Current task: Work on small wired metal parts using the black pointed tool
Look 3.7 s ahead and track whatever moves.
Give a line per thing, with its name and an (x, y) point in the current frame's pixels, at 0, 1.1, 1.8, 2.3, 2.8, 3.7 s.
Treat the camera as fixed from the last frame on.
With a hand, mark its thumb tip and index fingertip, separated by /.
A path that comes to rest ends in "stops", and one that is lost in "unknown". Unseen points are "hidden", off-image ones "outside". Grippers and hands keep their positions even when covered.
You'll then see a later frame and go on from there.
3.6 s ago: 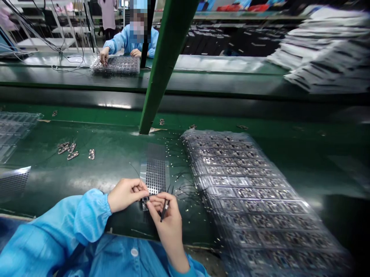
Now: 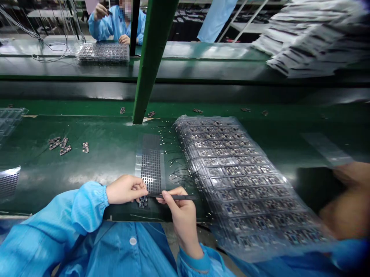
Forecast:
black pointed tweezers: (172, 197) (169, 197) (170, 197) (182, 199) (164, 191) (163, 192)
right hand: (163, 190)/(165, 196) (160, 191)/(164, 197) (160, 191)/(164, 197) (175, 190)/(172, 191) (148, 191)/(151, 187) (150, 191)/(151, 187)

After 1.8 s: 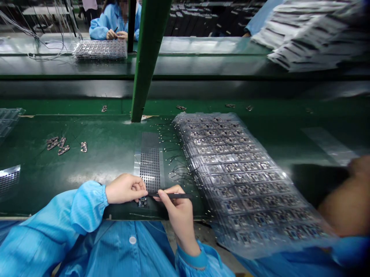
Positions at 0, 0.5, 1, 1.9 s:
black pointed tweezers: (169, 195) (181, 197) (163, 189) (162, 190)
small wired circuit board: (142, 201) (142, 193) (142, 196) (144, 197)
left hand: (148, 193)/(144, 195) (146, 185)/(142, 187) (146, 188)/(144, 190) (143, 192)/(147, 188)
right hand: (159, 189)/(163, 195) (174, 188)/(171, 190) (147, 190)/(150, 185) (149, 190)/(150, 185)

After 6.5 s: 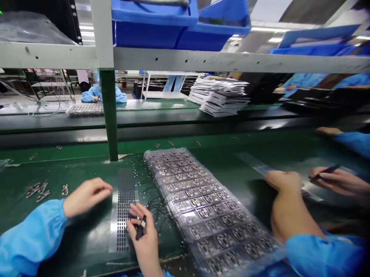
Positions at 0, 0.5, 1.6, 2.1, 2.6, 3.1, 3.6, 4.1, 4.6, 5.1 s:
black pointed tweezers: (142, 224) (138, 225) (133, 223) (135, 221) (135, 222) (138, 233) (156, 238) (152, 243) (151, 242) (156, 237)
small wired circuit board: (132, 221) (120, 227) (117, 229) (119, 229) (118, 231) (118, 230) (123, 248) stops
left hand: (110, 190)/(112, 191) (116, 219)/(118, 205) (119, 217)/(120, 218) (118, 217)/(120, 220) (120, 220)/(121, 222) (120, 218)/(119, 222) (127, 237)/(123, 242) (128, 240)/(126, 247) (129, 240)/(127, 245) (128, 238)/(125, 242)
right hand: (129, 220)/(135, 204) (124, 222)/(127, 218) (118, 224)/(126, 217) (122, 220)/(127, 216) (123, 221)/(126, 217) (129, 230)/(128, 226) (144, 233)/(142, 230) (140, 238)/(146, 245) (140, 239)/(143, 246) (144, 230)/(147, 239)

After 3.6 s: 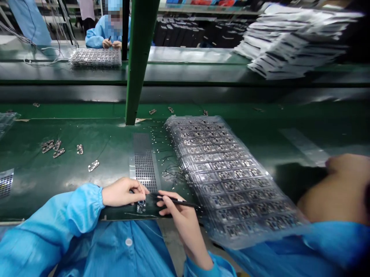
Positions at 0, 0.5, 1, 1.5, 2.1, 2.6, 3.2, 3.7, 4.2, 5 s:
black pointed tweezers: (176, 202) (169, 204) (169, 203) (177, 201) (178, 206) (167, 194) (164, 194) (164, 193) (165, 197) (162, 192)
small wired circuit board: (141, 205) (141, 207) (141, 206) (142, 205) (141, 205) (139, 200) (139, 200) (139, 201) (140, 201) (140, 196)
left hand: (145, 197)/(141, 200) (146, 200)/(144, 204) (146, 199)/(144, 203) (146, 197)/(143, 200) (146, 197)/(142, 200) (144, 192)/(140, 194) (143, 192)/(141, 195) (144, 192)/(141, 195) (141, 193)/(141, 196) (141, 190)/(143, 192)
right hand: (164, 196)/(159, 192) (157, 199)/(161, 204) (158, 199)/(160, 205) (164, 194)/(166, 200) (164, 199)/(166, 206) (157, 188)/(160, 194) (155, 189)/(157, 195) (154, 189)/(157, 194) (155, 191)/(158, 196) (145, 191)/(149, 185)

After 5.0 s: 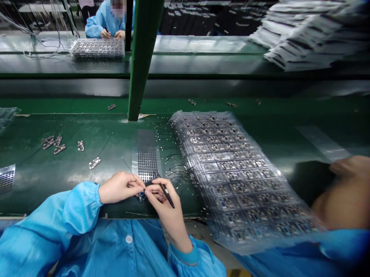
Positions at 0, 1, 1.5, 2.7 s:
small wired circuit board: (142, 195) (141, 199) (141, 199) (84, 104)
left hand: (143, 189)/(145, 191) (142, 191)/(145, 184) (141, 189)/(145, 183) (82, 103)/(81, 101)

